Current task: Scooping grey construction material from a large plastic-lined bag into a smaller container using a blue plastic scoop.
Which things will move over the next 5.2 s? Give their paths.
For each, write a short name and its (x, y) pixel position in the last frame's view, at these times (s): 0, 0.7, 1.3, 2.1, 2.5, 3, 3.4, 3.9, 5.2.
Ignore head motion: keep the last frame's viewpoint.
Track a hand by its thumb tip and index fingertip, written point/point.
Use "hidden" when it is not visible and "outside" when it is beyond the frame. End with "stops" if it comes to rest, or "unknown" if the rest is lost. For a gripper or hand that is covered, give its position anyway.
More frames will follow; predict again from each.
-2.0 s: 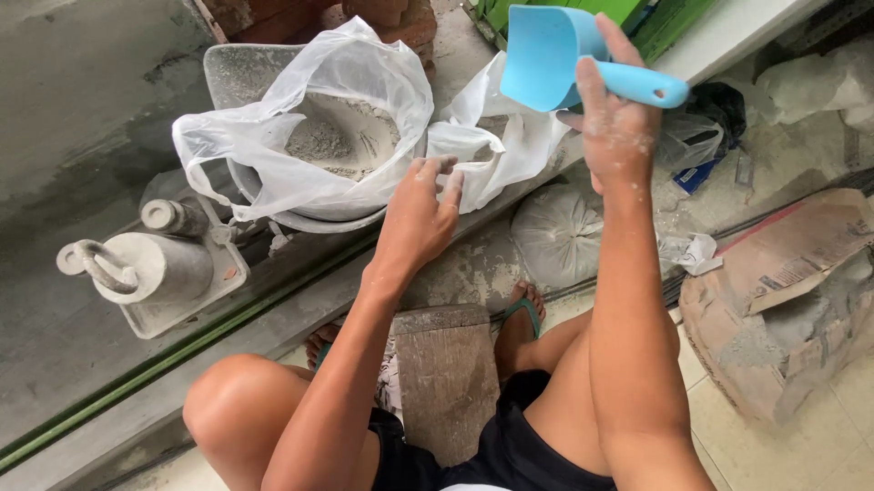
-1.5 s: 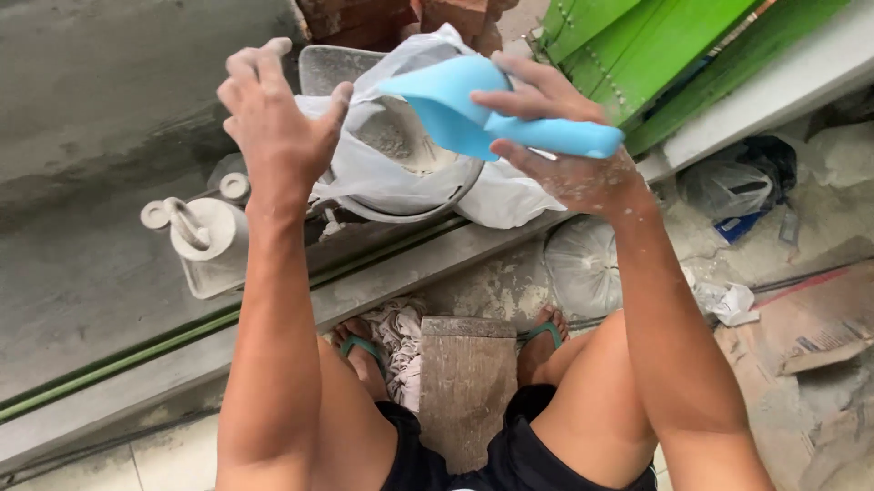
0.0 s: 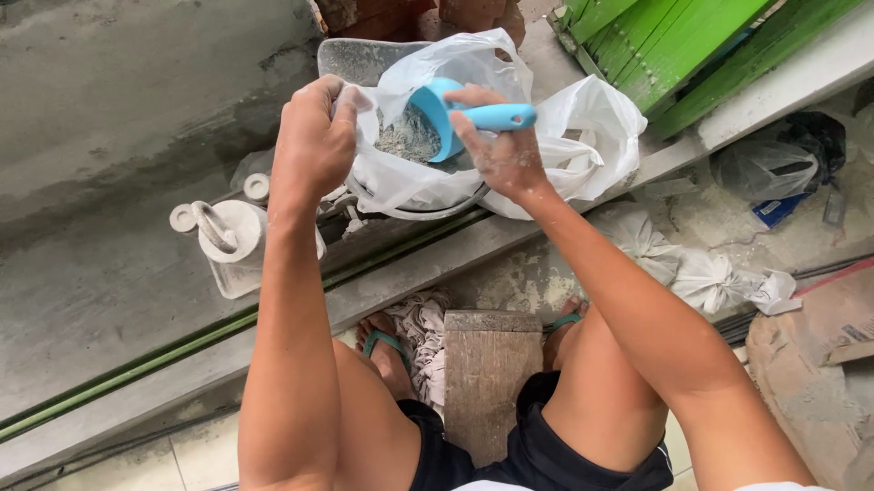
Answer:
blue plastic scoop: (451, 116) (497, 93) (597, 66) (773, 117) (698, 136) (583, 131) (620, 103) (699, 49) (460, 134)
small white plastic bag of grey powder: (580, 147) (580, 147) (580, 147) (600, 151) (594, 139) (588, 148) (589, 134) (590, 145) (590, 145)
left hand: (351, 93)/(370, 112) (332, 82)/(338, 88) (433, 77)/(421, 29) (559, 161)/(562, 161) (546, 110)/(552, 102) (552, 132)/(560, 168) (551, 135)/(540, 113) (574, 168)/(542, 113) (395, 146)/(377, 174)
right hand: (454, 113)/(445, 100) (546, 79)/(526, 66) (678, 75)/(643, 51) (866, 129)/(807, 116) (768, 122)/(730, 120) (579, 151)/(572, 124) (609, 135)/(609, 96) (775, 46)/(782, 15) (466, 138)/(455, 114)

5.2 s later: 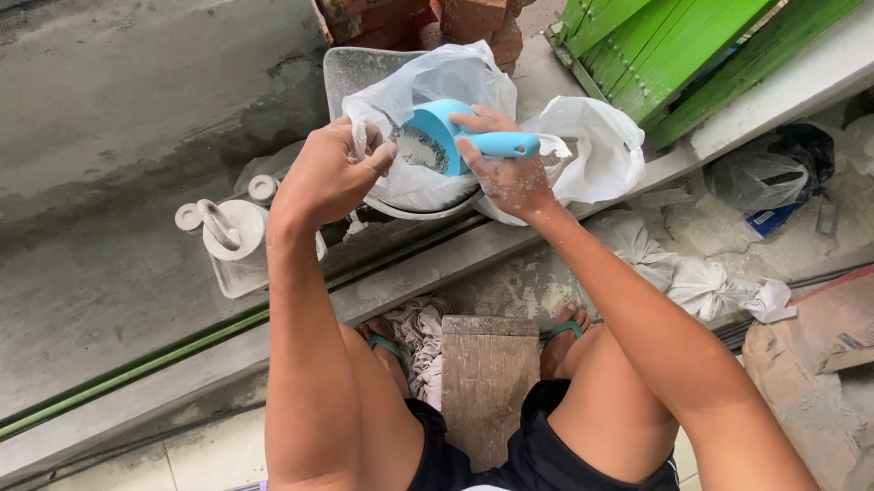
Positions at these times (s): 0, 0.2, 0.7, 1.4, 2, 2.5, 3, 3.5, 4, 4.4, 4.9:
blue plastic scoop: (456, 138) (452, 136) (464, 128) (513, 99) (653, 85) (714, 138) (584, 139) (577, 122) (647, 85) (620, 41) (477, 115)
large white plastic bag of grey powder: (426, 134) (423, 135) (415, 133) (415, 134) (417, 125) (417, 125) (417, 125) (417, 125) (417, 125) (417, 125) (405, 135)
small white plastic bag of grey powder: (580, 153) (580, 153) (580, 153) (580, 153) (580, 153) (584, 158) (590, 146) (597, 142) (554, 145) stops
left hand: (394, 148)/(377, 174) (390, 145)/(381, 170) (394, 130)/(385, 156) (331, 57)/(327, 97) (529, 74)/(507, 35) (547, 157)/(529, 160) (532, 142)/(552, 143) (519, 147)/(536, 150) (486, 116)/(488, 114) (361, 74)/(315, 61) (337, 83)/(357, 111)
right hand: (462, 141)/(451, 119) (462, 133)/(453, 109) (491, 109)/(481, 100) (576, 89)/(551, 80) (739, 103)/(698, 86) (794, 139)/(754, 128) (596, 132)/(596, 111) (557, 135)/(591, 92) (691, 65)/(696, 39) (696, 76)/(713, 8) (511, 144)/(495, 91)

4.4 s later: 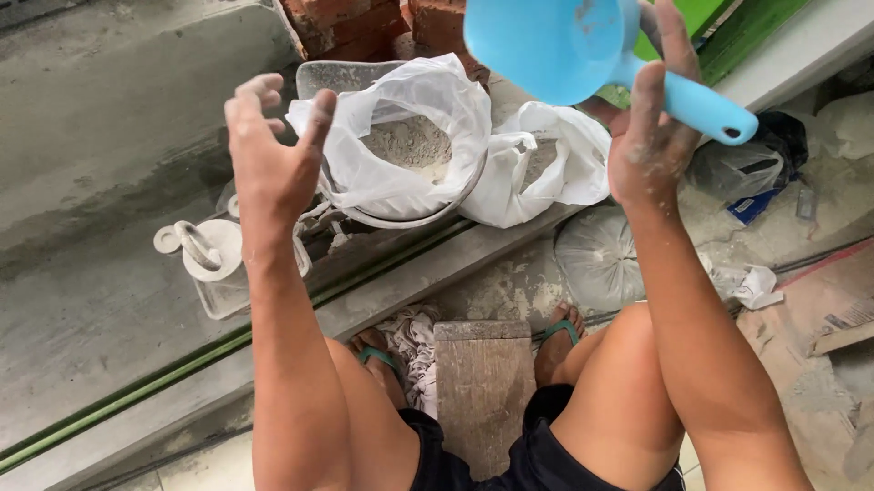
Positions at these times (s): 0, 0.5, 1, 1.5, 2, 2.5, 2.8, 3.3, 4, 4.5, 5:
blue plastic scoop: (580, 48) (444, 127) (462, 133) (422, 148) (416, 144) (411, 138) (412, 141) (437, 125) (532, 89) (680, 102) (627, 137)
large white plastic bag of grey powder: (399, 140) (380, 149) (380, 145) (394, 143) (391, 142) (394, 143) (398, 138) stops
small white plastic bag of grey powder: (537, 164) (537, 164) (537, 164) (537, 164) (537, 164) (537, 164) (537, 164) (537, 164) (537, 164) (537, 164) (566, 154)
left hand: (327, 93)/(282, 81) (307, 101)/(329, 127) (292, 97)/(309, 79) (325, 104)/(322, 128) (344, 141)/(325, 176) (336, 120)/(338, 172) (342, 112)/(356, 162) (352, 100)/(364, 148) (336, 73)/(316, 54) (561, 146)/(522, 109) (513, 131)/(503, 147)
right hand: (655, 79)/(667, 12) (479, 155)/(461, 102) (502, 139)/(480, 90) (430, 177)/(411, 142) (428, 170)/(398, 150) (412, 140)/(403, 117) (417, 135)/(412, 117) (472, 102)/(455, 95) (611, 85)/(580, 70) (770, 119)/(734, 93) (677, 115)/(651, 116)

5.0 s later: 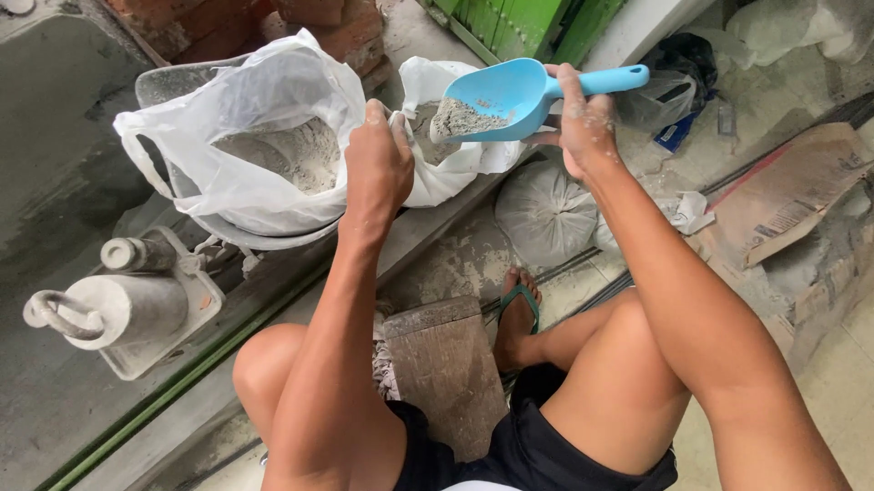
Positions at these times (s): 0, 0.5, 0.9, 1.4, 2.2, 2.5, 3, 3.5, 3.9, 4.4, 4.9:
blue plastic scoop: (522, 98) (451, 106) (477, 60) (372, 44) (279, 157) (270, 160) (310, 128) (359, 75) (508, 41) (511, 96) (460, 101)
large white plastic bag of grey powder: (259, 143) (259, 143) (259, 143) (262, 146) (250, 158) (254, 156) (264, 159) (258, 150) stops
small white plastic bag of grey powder: (448, 136) (434, 133) (400, 147) (400, 147) (400, 147) (400, 147) (400, 147) (400, 147) (400, 147) (451, 128) (442, 127)
left hand: (397, 116)/(390, 135) (367, 117)/(364, 130) (357, 121)/(352, 123) (184, 142)/(178, 186) (101, 135)/(150, 184) (118, 131)/(154, 180) (130, 113)/(148, 170) (41, 109)/(54, 128) (355, 109)/(349, 112) (415, 136)/(404, 151) (380, 153)/(388, 165)
right hand: (564, 67)/(542, 71) (436, 110)/(464, 76) (492, 44)/(495, 13) (458, 55)/outside (285, 191)/(265, 175) (272, 169)/(253, 149) (330, 107)/(319, 94) (429, 68)/(406, 38) (588, 39)/(562, 9) (537, 75)/(522, 72) (466, 127)/(445, 115)

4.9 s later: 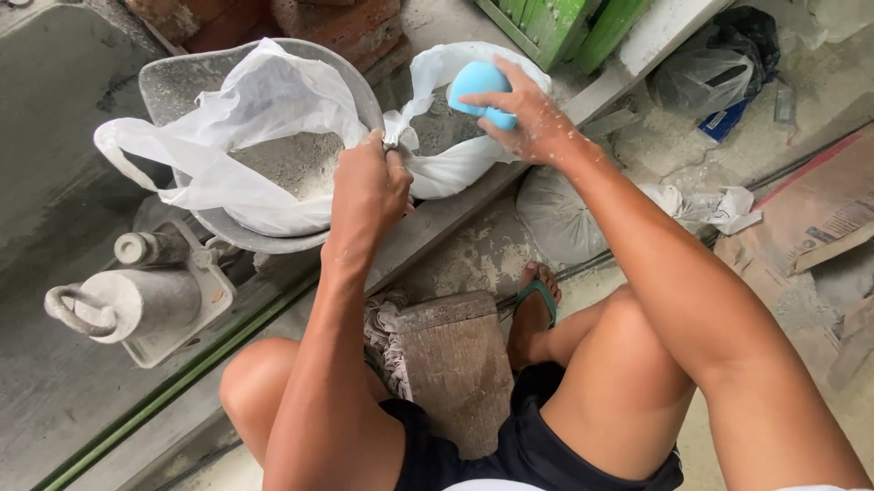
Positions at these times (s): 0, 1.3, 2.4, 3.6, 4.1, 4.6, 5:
blue plastic scoop: (481, 91) (270, 173) (305, 118) (571, 84) (466, 103) (507, 14) (284, 133)
large white plastic bag of grey powder: (259, 147) (246, 163) (250, 160) (255, 149) (255, 149) (255, 149) (252, 170)
small white plastic bag of grey powder: (457, 125) (406, 147) (406, 147) (470, 127) (466, 126) (460, 113) (460, 113)
left hand: (389, 154)/(398, 166) (96, 169)/(133, 205) (64, 134)/(118, 166) (427, 152)/(421, 135) (385, 123)/(383, 137) (265, 85)/(263, 85) (208, 161)/(132, 123)
right hand: (486, 121)/(464, 107) (287, 204)/(260, 187) (343, 95)/(339, 82) (617, 65)/(606, 50) (469, 130)/(455, 102) (557, 13)/outside (340, 151)/(314, 60)

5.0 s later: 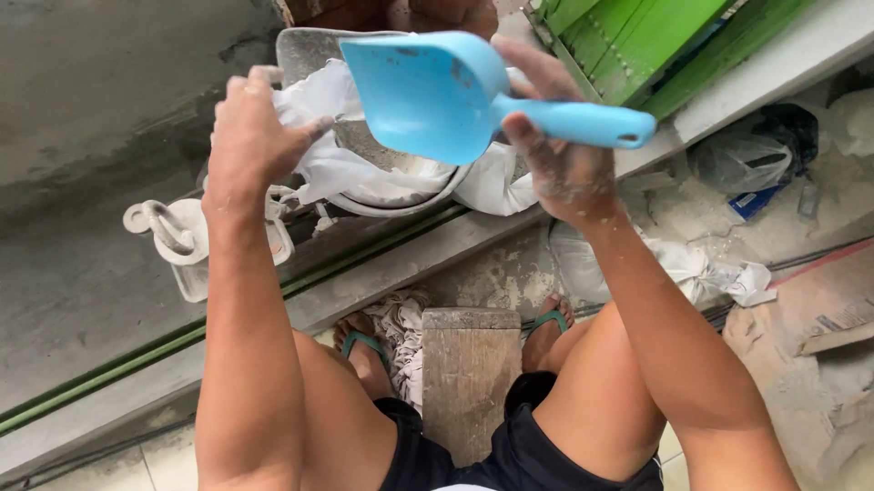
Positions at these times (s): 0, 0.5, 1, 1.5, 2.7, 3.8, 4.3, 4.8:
blue plastic scoop: (464, 101) (405, 143) (398, 134) (393, 112) (413, 145) (555, 36) (668, 99) (554, 131)
large white plastic bag of grey powder: (362, 139) (368, 131) (368, 135) (364, 116) (370, 159) (388, 144) (361, 147) (361, 147)
small white plastic bag of grey powder: (503, 177) (503, 177) (503, 177) (503, 177) (503, 177) (503, 177) (565, 168) (551, 157)
left hand: (334, 121)/(278, 74) (300, 114)/(293, 114) (294, 84)/(305, 106) (287, 95)/(303, 125) (291, 102)/(298, 87) (293, 81)/(299, 60) (536, 151)/(509, 138) (494, 127)/(487, 149)
right hand: (516, 123)/(503, 50) (409, 183)/(386, 143) (403, 168)/(385, 132) (405, 153)/(390, 131) (410, 174)/(395, 154) (642, 56)/(607, 28) (747, 82)/(713, 75) (554, 149)/(546, 118)

